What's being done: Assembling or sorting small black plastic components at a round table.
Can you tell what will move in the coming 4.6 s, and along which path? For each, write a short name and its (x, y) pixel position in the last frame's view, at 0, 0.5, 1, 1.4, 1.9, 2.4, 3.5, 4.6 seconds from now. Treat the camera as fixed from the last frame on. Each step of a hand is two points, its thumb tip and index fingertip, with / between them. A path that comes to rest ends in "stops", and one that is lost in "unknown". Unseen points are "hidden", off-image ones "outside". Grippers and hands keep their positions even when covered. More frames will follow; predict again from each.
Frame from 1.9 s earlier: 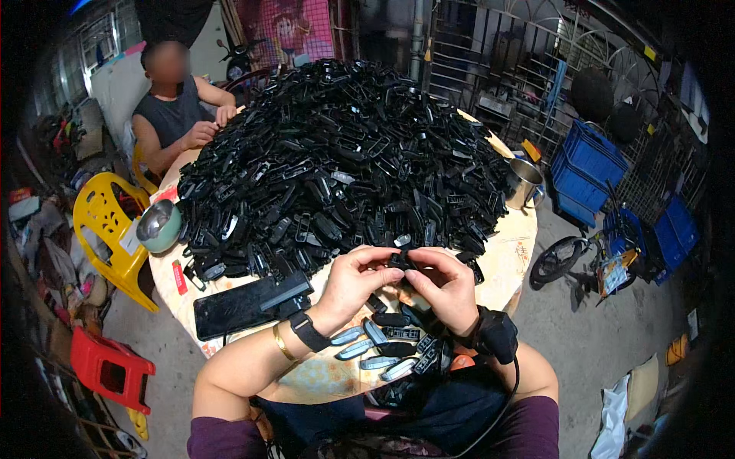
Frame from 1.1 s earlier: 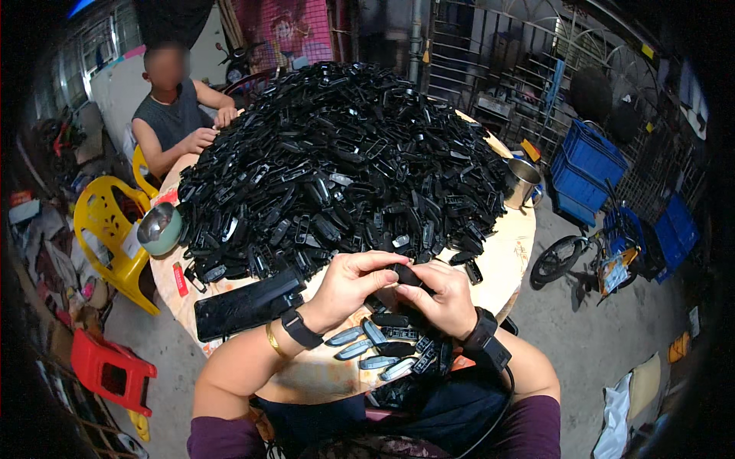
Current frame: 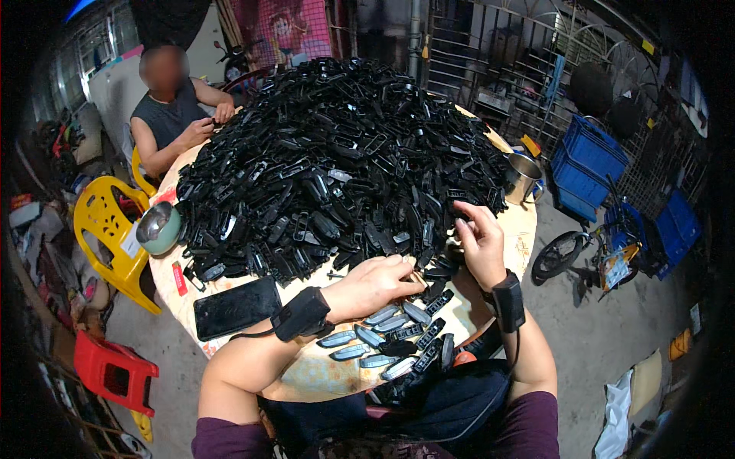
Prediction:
black plastic clip: hidden (401, 255) (401, 253) (408, 263) (432, 277) hidden hidden hidden
left hand: (403, 296)/(424, 286) (396, 269)/(398, 247) (395, 266)/(396, 246) (395, 261)/(401, 243) (398, 271)/(404, 252) (411, 295)/(390, 285) (394, 269)/(401, 268) (398, 271)/(394, 254)
right hand: (461, 223)/(457, 207) (420, 266)/(419, 246) (411, 273)/(411, 249) (402, 273)/(411, 250) (429, 287)/(427, 264) (415, 280)/(413, 267) (423, 249)/(417, 233) (413, 274)/(407, 250)

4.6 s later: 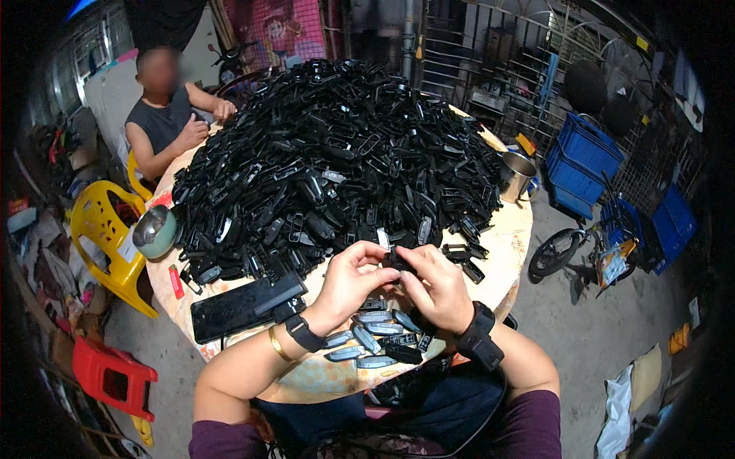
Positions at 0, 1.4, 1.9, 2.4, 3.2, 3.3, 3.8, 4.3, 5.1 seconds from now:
black plastic clip: hidden hidden (435, 215) (394, 249) (392, 254) (394, 256) (397, 267) hidden hidden
left hand: (394, 271)/(389, 254) (399, 281)/(405, 264) (392, 268)/(393, 251) (379, 245)/(393, 233) (389, 264)/(391, 245) (386, 262)/(392, 241) (386, 267)/(398, 256) (413, 280)/(422, 266) (415, 284)/(409, 265)
right hand: (408, 273)/(402, 250) (437, 216)/(436, 203) (433, 223)/(436, 211) (408, 272)/(405, 250) (403, 271)/(402, 249) (399, 274)/(402, 251) (394, 282)/(398, 267) (428, 216)/(427, 208) (428, 259)/(423, 238)

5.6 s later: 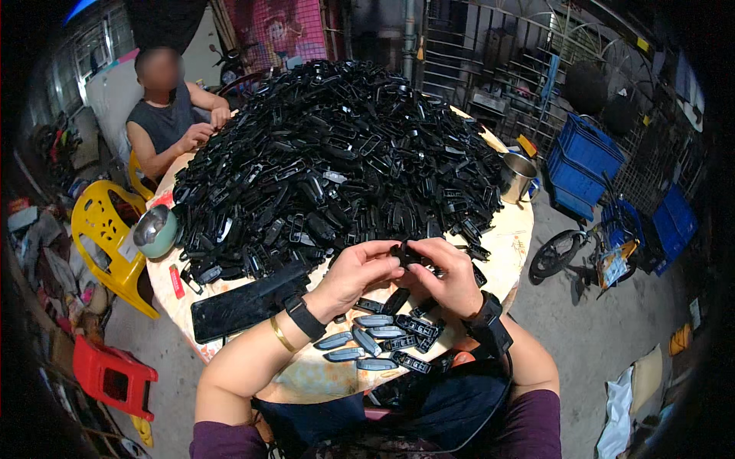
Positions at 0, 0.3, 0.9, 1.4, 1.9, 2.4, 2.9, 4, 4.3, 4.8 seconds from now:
black plastic clip: (403, 254) (402, 256) (404, 265) (398, 313) (398, 313) (398, 313) (398, 313) (398, 313) (398, 313) hidden
black plastic clip: hidden hidden hidden hidden hidden (455, 246) (422, 261) (412, 254) (410, 252) (404, 259)
left hand: (393, 258)/(399, 247) (392, 260)/(400, 241) (393, 264)/(406, 247) (403, 278)/(402, 256) (433, 305)/(440, 281) (422, 288)/(418, 280) (414, 289)/(421, 255) (403, 261)/(405, 239) (399, 260)/(402, 242) (387, 250)/(400, 237)
right hand: (415, 267)/(412, 244) (413, 270)/(411, 246) (397, 282)/(402, 262) (458, 232)/(446, 210) (452, 213)/(452, 197) (451, 258)/(448, 246) (428, 267)/(430, 260) (423, 258)/(412, 254) (418, 259)/(416, 250) (394, 278)/(398, 269)

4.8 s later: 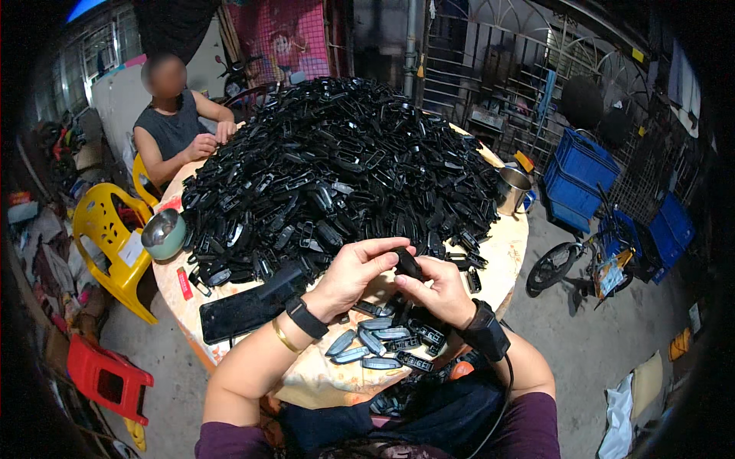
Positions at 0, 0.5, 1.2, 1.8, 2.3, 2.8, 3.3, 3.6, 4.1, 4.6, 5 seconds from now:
black plastic clip: (408, 264) (420, 286) hidden hidden hidden hidden hidden hidden hidden hidden hidden
black plastic clip: hidden hidden hidden (418, 263) (418, 263) (423, 250) (421, 253) (420, 256) (411, 275) (404, 255) (411, 261)
left hand: (392, 255)/(404, 244) (407, 283)/(423, 272) (415, 286)/(426, 260) (416, 300)/(415, 285) (417, 293)/(415, 286) (425, 294)/(418, 275) (426, 291)/(420, 277) (430, 291)/(423, 280) (408, 279)/(412, 257) (407, 267)/(405, 247) (407, 267)/(406, 254)
right hand: (398, 282)/(401, 274) (407, 298)/(410, 285) (502, 341)/(508, 330) (464, 415)/(469, 414) (470, 412)/(475, 412) (472, 411)/(476, 410) (472, 411)/(477, 411) (481, 410)/(486, 408) (483, 262)/(483, 251) (467, 236)/(453, 219) (417, 277)/(417, 256)

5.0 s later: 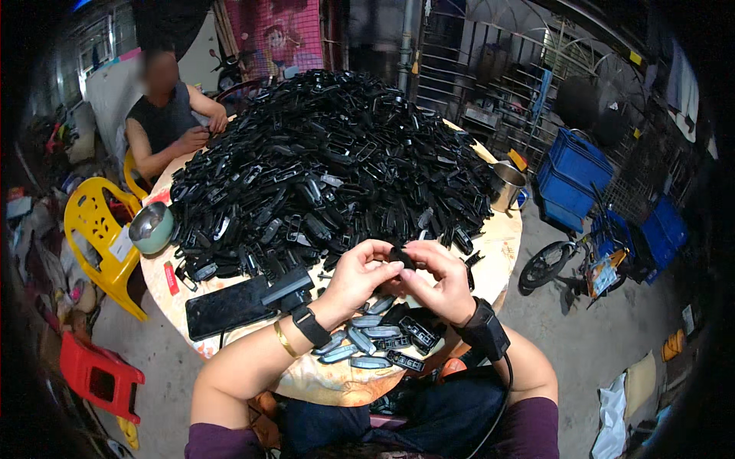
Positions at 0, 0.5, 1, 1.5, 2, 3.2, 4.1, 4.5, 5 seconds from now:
black plastic clip: hidden hidden hidden (449, 262) (426, 272) (395, 250) (393, 253) (392, 257) hidden
left hand: (397, 263)/(396, 249) (393, 264)/(394, 248) (394, 263)/(404, 249) (382, 266)/(382, 256) (402, 293)/(395, 280) (392, 264)/(391, 254) (382, 253)/(390, 237) (383, 254)/(395, 240) (397, 284)/(397, 280)
right hand: (408, 274)/(407, 252) (408, 273)/(410, 251) (398, 282)/(400, 265) (452, 265)/(457, 253) (420, 280)/(427, 263) (409, 245)/(413, 239) (388, 271)/(394, 246) (385, 275)/(391, 257) (388, 166)/(402, 138)

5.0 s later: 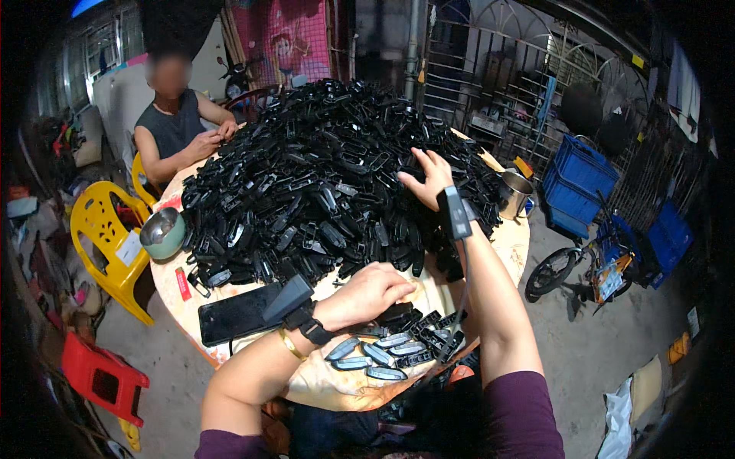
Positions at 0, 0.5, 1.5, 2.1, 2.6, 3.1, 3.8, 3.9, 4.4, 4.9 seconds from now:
black plastic clip: hidden hidden (402, 270) (399, 267) (400, 263) (405, 260) (379, 289) (377, 288) (392, 315) (396, 314)
black plastic clip frame: hidden hidden hidden hidden hidden hidden (407, 270) (393, 272) (394, 276) (395, 280)
left hand: (409, 292)/(409, 287) (403, 271)/(401, 256) (396, 266)/(406, 264) (392, 263)/(403, 258) (393, 267)/(403, 254) (392, 258)/(405, 245) (351, 305)/(357, 290) (337, 312)/(344, 297) (377, 315)/(376, 307) (371, 274)/(372, 266)
right hand: (399, 176)/(412, 148) (404, 209)/(402, 195) (410, 256)/(415, 245) (409, 265)/(412, 249) (402, 275)/(412, 259) (400, 279)/(401, 265) (410, 279)/(410, 265) (403, 286)/(399, 272) (413, 314)/(403, 307) (413, 287)/(408, 280)

